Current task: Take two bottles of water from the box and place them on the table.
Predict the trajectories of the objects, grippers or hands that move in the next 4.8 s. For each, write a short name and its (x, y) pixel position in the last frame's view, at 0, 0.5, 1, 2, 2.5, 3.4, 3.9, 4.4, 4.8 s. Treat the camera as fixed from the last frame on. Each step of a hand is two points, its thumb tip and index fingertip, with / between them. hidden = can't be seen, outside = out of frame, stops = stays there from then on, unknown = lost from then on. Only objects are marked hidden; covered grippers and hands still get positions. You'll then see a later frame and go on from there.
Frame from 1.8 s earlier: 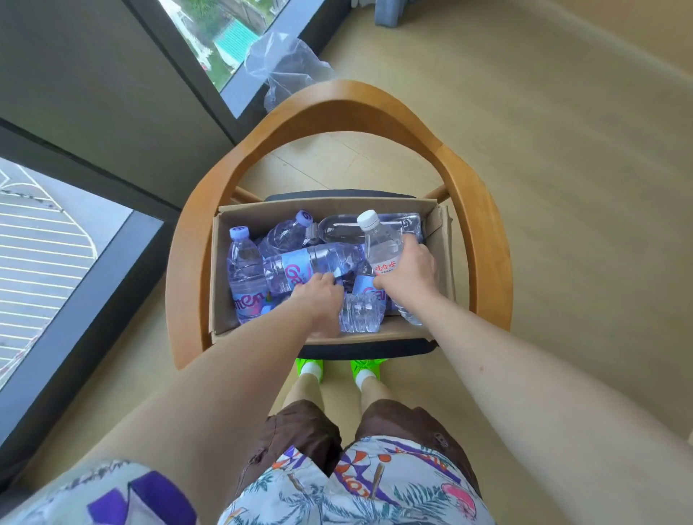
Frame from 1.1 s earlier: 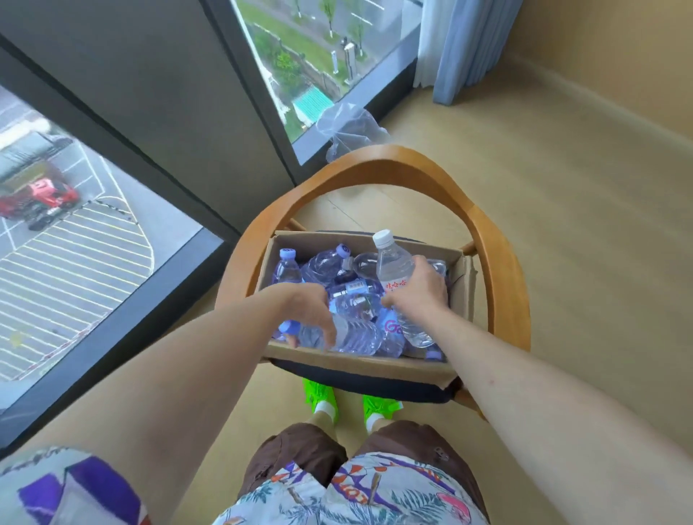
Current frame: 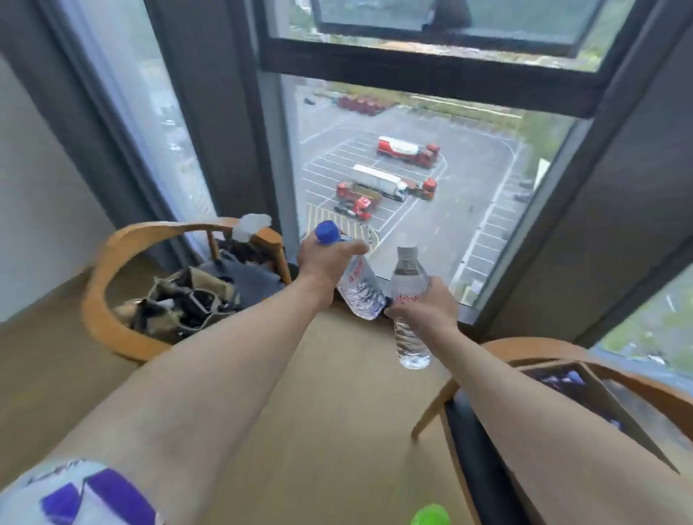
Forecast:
water bottle with dark blue cap: (353, 275) outside outside hidden hidden hidden hidden hidden hidden
white-capped water bottle with red label: (410, 308) (61, 341) outside hidden hidden hidden hidden hidden hidden
left hand: (366, 246)/(346, 245) outside outside unknown
right hand: (384, 311)/(412, 289) (53, 354)/(95, 304) outside unknown

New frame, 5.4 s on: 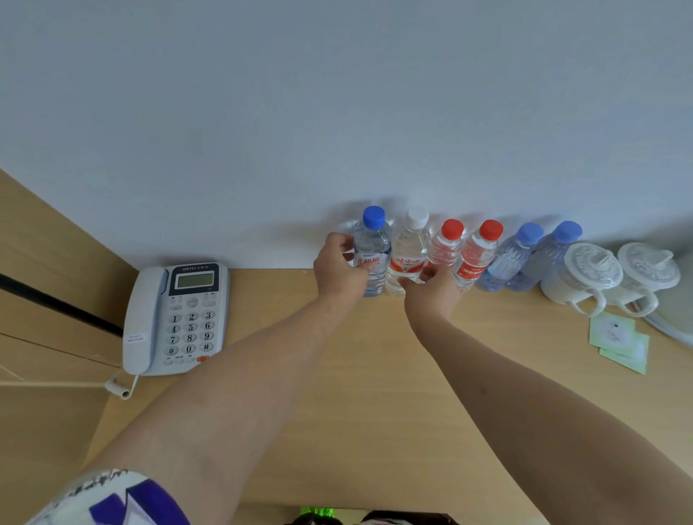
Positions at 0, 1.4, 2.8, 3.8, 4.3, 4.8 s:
left hand: (374, 262)/(354, 243) (536, 354)/(537, 284) unknown
right hand: (404, 279)/(422, 271) (546, 385)/(609, 345) unknown

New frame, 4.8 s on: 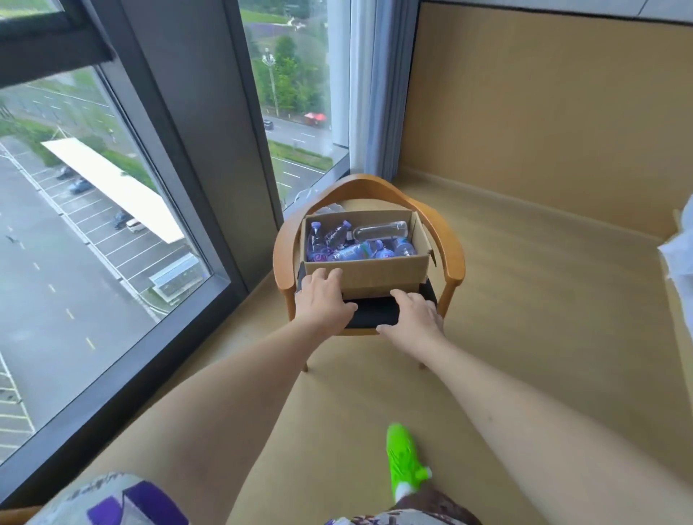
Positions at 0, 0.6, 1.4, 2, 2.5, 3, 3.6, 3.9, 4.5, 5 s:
water bottle with lavender cap: (352, 252) (352, 252) (352, 252) (356, 254) (356, 246) (297, 255) outside hidden hidden hidden
white-capped water bottle with white label: (379, 231) (379, 231) (379, 231) (380, 231) (376, 244) (310, 231) (116, 503) outside hidden hidden
left hand: (355, 302)/(338, 271) (344, 216)/(329, 202) (364, 243)/(352, 235) (361, 263)/(357, 256) (352, 254)/(355, 246) (302, 268)/(292, 251) outside unknown
right hand: (378, 322)/(395, 290) (364, 230)/(371, 212) (376, 235)/(377, 223) (386, 238)/(378, 229) (379, 246)/(377, 235) (311, 236)/(309, 223) outside/(96, 503) outside unknown

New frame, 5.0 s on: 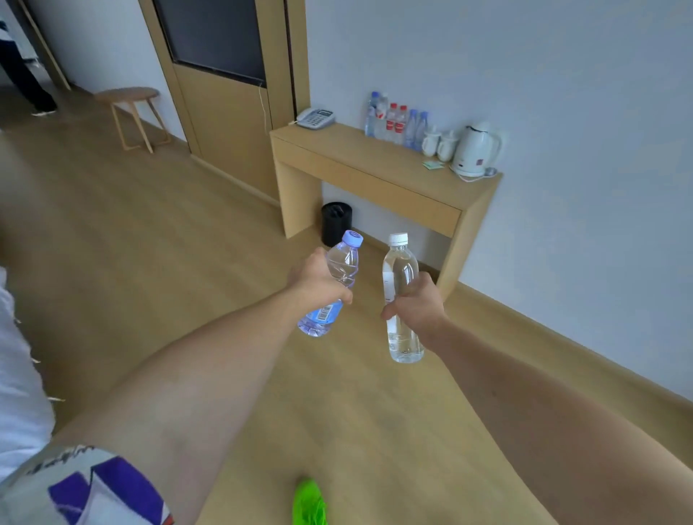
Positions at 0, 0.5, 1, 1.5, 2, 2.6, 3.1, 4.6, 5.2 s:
water bottle with lavender cap: (330, 285) (272, 196) (271, 136) (268, 119) (283, 110) (321, 107) (333, 108) (347, 105) (349, 102)
white-capped water bottle with white label: (402, 299) (327, 208) (306, 144) (297, 127) (312, 119) (339, 109) (349, 110) (363, 118) (366, 115)
left hand: (352, 298)/(334, 269) (288, 205)/(276, 188) (285, 142)/(274, 131) (278, 125)/(271, 116) (291, 116)/(288, 109) (325, 115)/(325, 108) (336, 116)/(339, 111) (350, 114)/(350, 109) (352, 110)/(351, 107)
right hand: (380, 313)/(404, 287) (314, 221)/(332, 205) (296, 154)/(309, 142) (289, 134)/(303, 126) (303, 123)/(321, 119) (330, 116)/(345, 109) (343, 119)/(355, 114) (354, 129)/(363, 133) (358, 125)/(365, 128)

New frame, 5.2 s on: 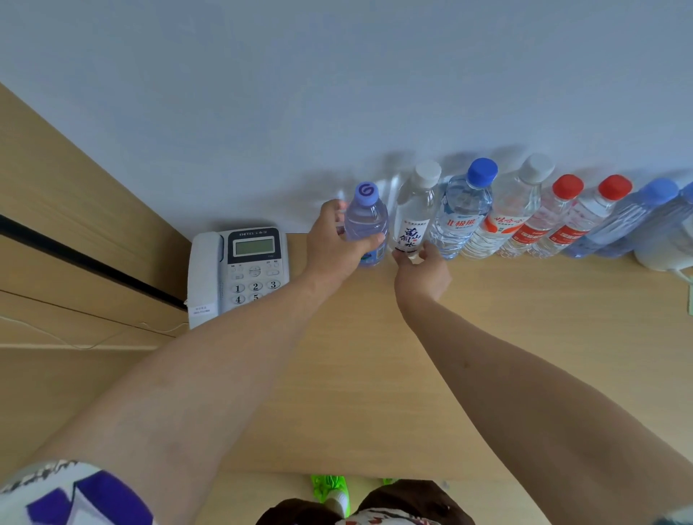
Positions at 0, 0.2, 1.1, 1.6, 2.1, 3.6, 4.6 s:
water bottle with lavender cap: (366, 224) (368, 222) (376, 223) (378, 225) (381, 224) (370, 285) hidden
left hand: (383, 236)/(352, 210) (384, 232)/(354, 212) (378, 210)/(368, 189) (382, 212)/(377, 188) (385, 207)/(376, 189) outside unknown
right hand: (399, 248)/(417, 242) (399, 250)/(418, 250) (412, 239)/(421, 247) (423, 245)/(421, 257) (418, 255)/(418, 257) outside unknown

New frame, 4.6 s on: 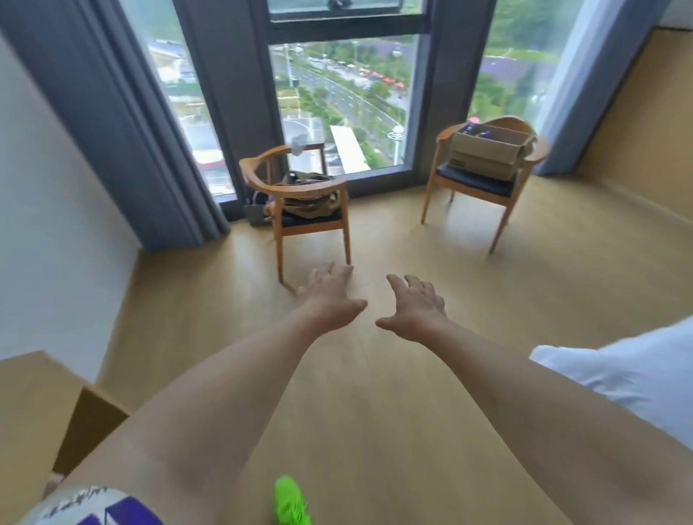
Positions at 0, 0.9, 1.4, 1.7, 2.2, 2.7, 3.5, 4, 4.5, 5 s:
water bottle with lavender cap: hidden (465, 131) (465, 131) (465, 131) (465, 131) (465, 131) (466, 135) (468, 136) (469, 99) (457, 65)
water bottle with lavender cap: hidden (476, 136) (476, 136) (476, 136) (476, 136) (476, 136) (477, 136) (480, 130) (484, 98) (472, 68)
left hand: (366, 300)/(349, 265) (435, 179)/(439, 163) (473, 142)/(473, 131) (482, 131)/(483, 123) (487, 114)/(487, 108) (476, 122)/(472, 120) (471, 133)/(465, 129) (471, 136)/(468, 131) (475, 100)/(472, 95) (464, 67)/(458, 57)
right hand: (375, 318)/(390, 275) (444, 194)/(464, 181) (477, 148)/(493, 140) (484, 139)/(498, 133) (491, 120)/(504, 116) (488, 127)/(497, 128) (473, 133)/(481, 142) (473, 128)/(481, 132) (479, 100)/(490, 98) (466, 65)/(473, 65)

